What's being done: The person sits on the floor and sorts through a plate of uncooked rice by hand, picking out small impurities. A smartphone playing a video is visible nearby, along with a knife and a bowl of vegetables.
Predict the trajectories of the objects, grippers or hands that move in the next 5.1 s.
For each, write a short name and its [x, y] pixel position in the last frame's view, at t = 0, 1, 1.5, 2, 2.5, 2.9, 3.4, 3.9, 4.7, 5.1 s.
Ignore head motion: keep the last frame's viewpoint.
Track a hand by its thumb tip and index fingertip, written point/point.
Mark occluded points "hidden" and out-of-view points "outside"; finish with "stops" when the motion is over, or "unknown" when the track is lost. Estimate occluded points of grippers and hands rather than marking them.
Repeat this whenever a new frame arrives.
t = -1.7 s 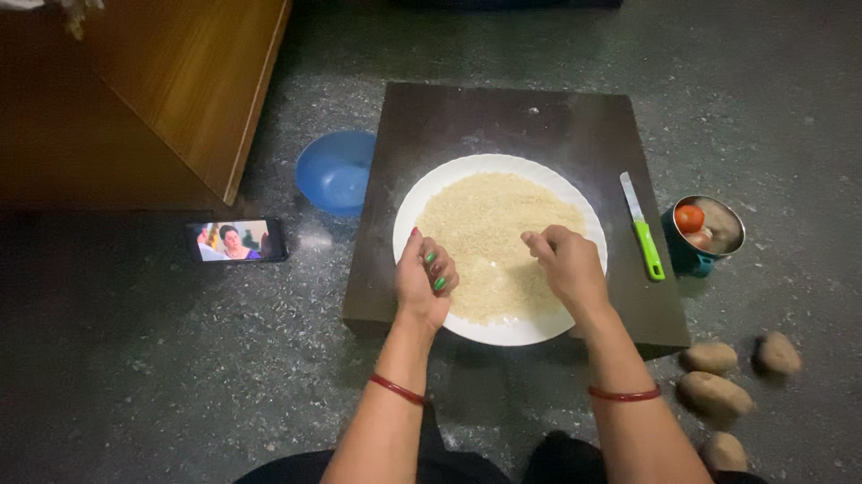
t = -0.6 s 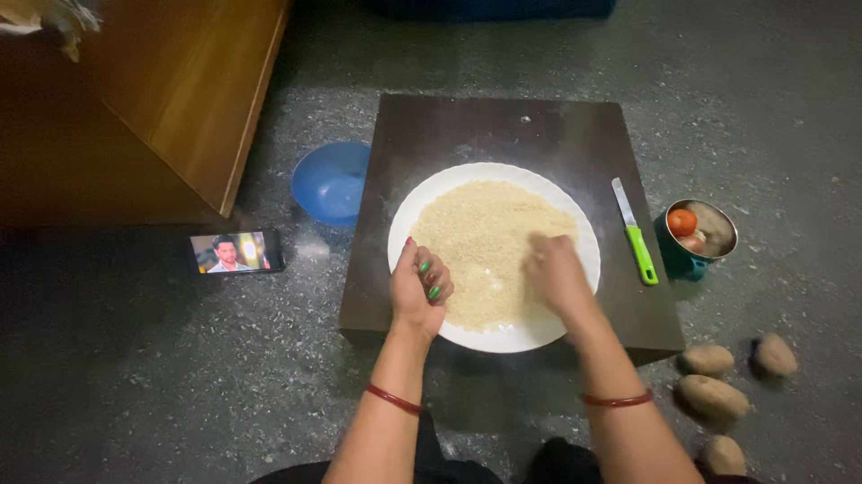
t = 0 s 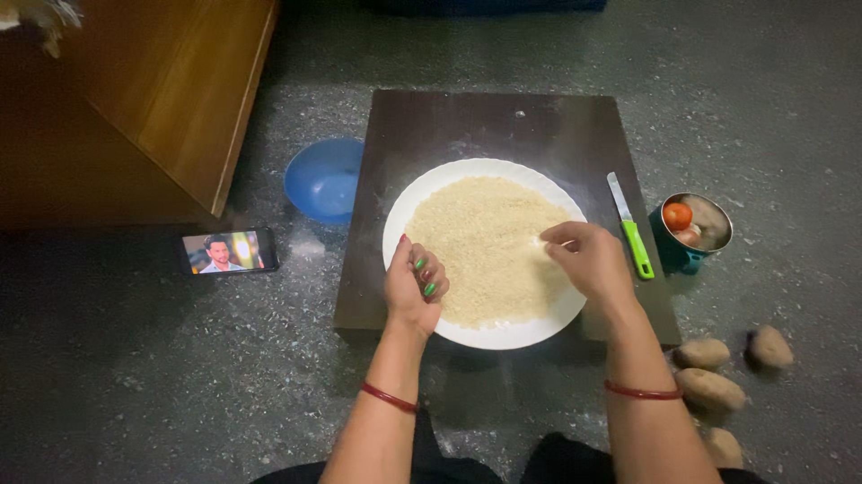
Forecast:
right hand: [548, 252]/[545, 238] [527, 280]/[516, 272] [506, 256]/[506, 219] [503, 267]/[493, 249] [494, 283]/[484, 266] [500, 295]/[492, 286] [499, 307]/[488, 297] [503, 283]/[496, 243] [475, 291]/[467, 278] [530, 238]/[530, 238]

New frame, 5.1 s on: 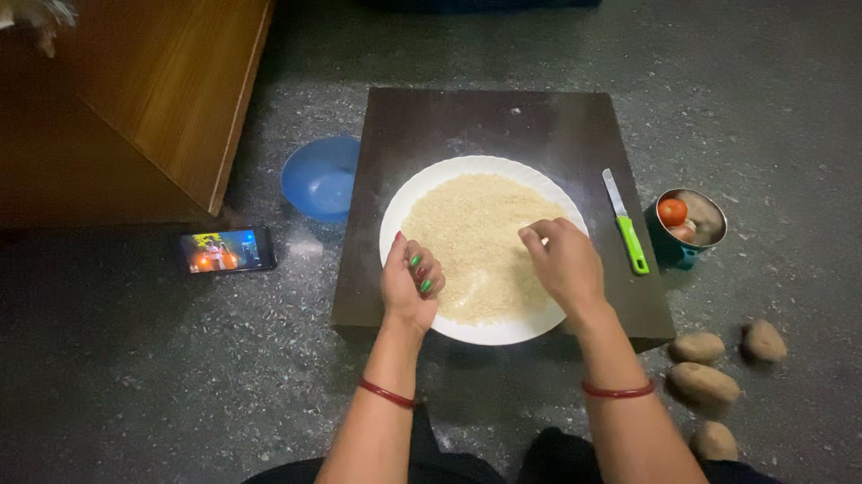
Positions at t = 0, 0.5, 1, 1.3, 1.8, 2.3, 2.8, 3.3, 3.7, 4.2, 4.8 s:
left hand: [400, 233]/[408, 266] [399, 234]/[407, 267] [398, 234]/[408, 266] [399, 233]/[408, 266] [399, 232]/[408, 264] [398, 233]/[407, 266] [398, 233]/[408, 265] [398, 234]/[408, 267] [397, 233]/[407, 265] [397, 234]/[407, 266] [369, 231]/[383, 259]
right hand: [526, 234]/[527, 234] [502, 246]/[507, 243] [478, 282]/[474, 274] [475, 296]/[464, 284] [493, 268]/[492, 237] [478, 280]/[475, 274] [511, 243]/[504, 236] [470, 275]/[472, 247] [487, 262]/[479, 252] [489, 261]/[484, 237] [494, 276]/[485, 267]

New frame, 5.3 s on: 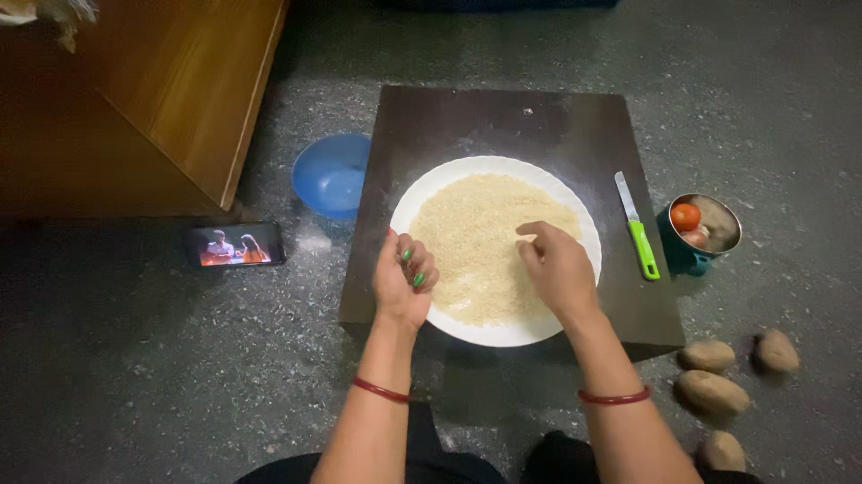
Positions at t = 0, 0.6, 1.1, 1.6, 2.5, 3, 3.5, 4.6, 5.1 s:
left hand: [391, 229]/[401, 258] [377, 236]/[389, 269] [379, 235]/[392, 268] [391, 230]/[400, 264] [389, 229]/[400, 263] [389, 230]/[401, 263] [388, 228]/[400, 262] [444, 247]/[462, 264] [451, 247]/[467, 262]
right hand: [525, 247]/[522, 235] [452, 277]/[447, 267] [449, 277]/[445, 268] [486, 249]/[470, 251] [496, 242]/[481, 243] [494, 250]/[482, 244] [490, 253]/[482, 243] [472, 257]/[468, 243] [472, 255]/[459, 243]

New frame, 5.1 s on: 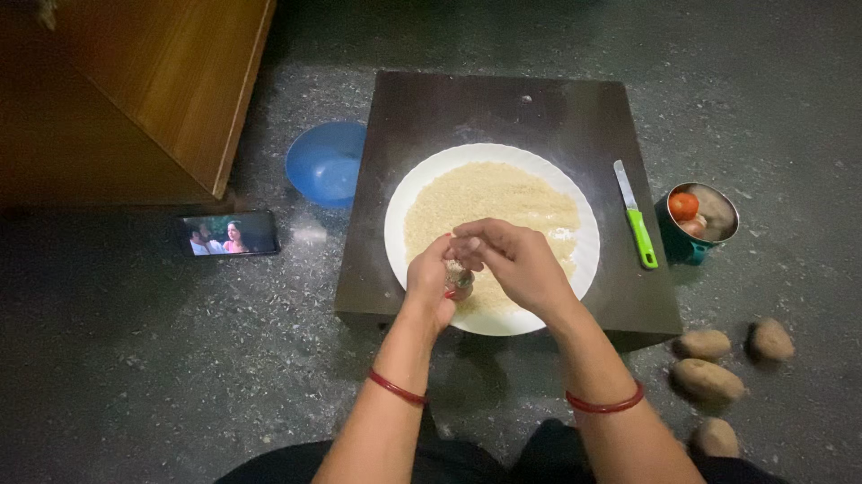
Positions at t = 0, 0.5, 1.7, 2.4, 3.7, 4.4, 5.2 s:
left hand: [448, 236]/[464, 251] [447, 234]/[463, 252] [387, 221]/[397, 256] [391, 219]/[401, 254] [395, 218]/[406, 254] [404, 217]/[413, 253] [423, 220]/[429, 253]
right hand: [470, 243]/[457, 231] [476, 246]/[467, 234] [492, 274]/[483, 269] [524, 240]/[513, 211] [500, 244]/[500, 241] [519, 240]/[496, 226] [510, 237]/[508, 228]

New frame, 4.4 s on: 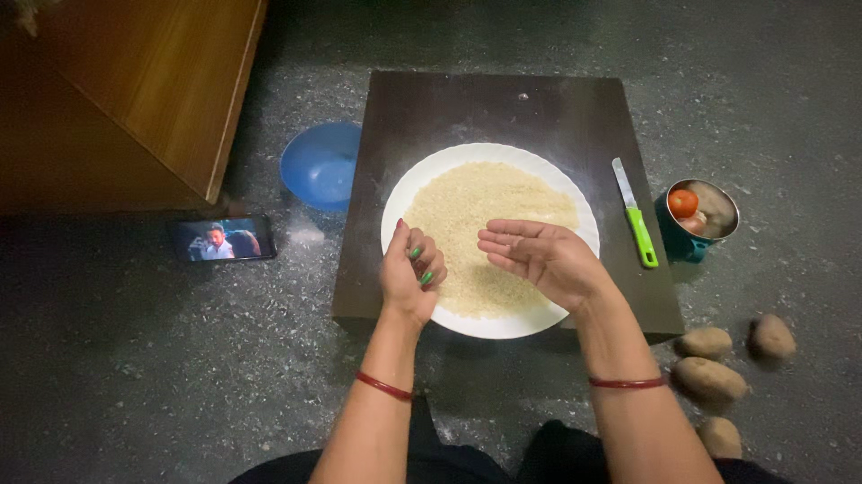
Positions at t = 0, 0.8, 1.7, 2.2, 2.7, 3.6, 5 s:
left hand: [399, 220]/[409, 255] [419, 223]/[425, 255] [384, 218]/[394, 251] [378, 220]/[390, 253] [375, 219]/[389, 253] [378, 220]/[393, 253] [393, 216]/[404, 252]
right hand: [516, 240]/[493, 227] [506, 238]/[504, 228] [526, 261]/[494, 241] [498, 259]/[494, 247] [442, 294]/[432, 271] [522, 237]/[523, 217] [512, 242]/[490, 221]

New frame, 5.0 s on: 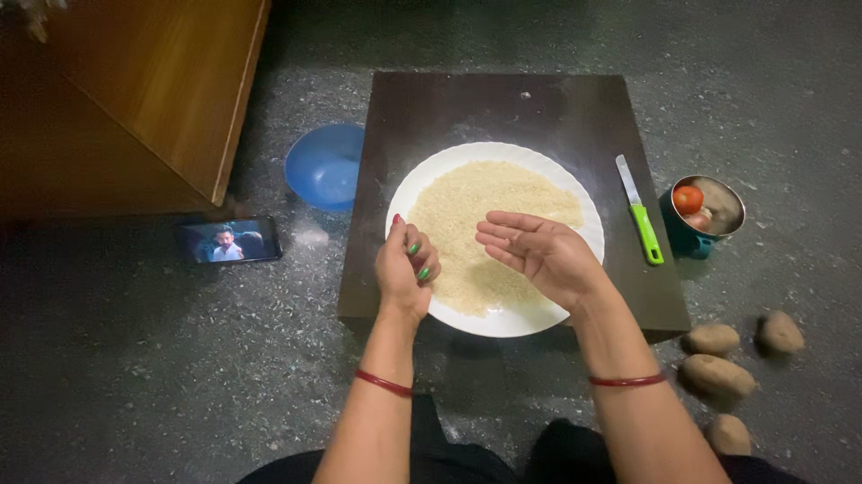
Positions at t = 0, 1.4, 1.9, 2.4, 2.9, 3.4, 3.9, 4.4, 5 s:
small handful of grains and impurities: hidden [448, 270] [456, 275] [436, 268] [419, 262] [412, 263] hidden hidden hidden
left hand: [395, 215]/[406, 250] [440, 233]/[453, 256] [445, 236]/[456, 253] [434, 233]/[439, 259] [407, 240]/[414, 239] [392, 243]/[406, 239] [385, 232]/[404, 251] [401, 222]/[410, 254] [413, 222]/[420, 256]
right hand: [514, 239]/[491, 219] [509, 237]/[493, 217] [468, 266]/[442, 237] [559, 241]/[559, 220] [523, 238]/[509, 214] [486, 297]/[468, 294] [537, 238]/[531, 215] [469, 258]/[464, 247] [498, 229]/[490, 232]

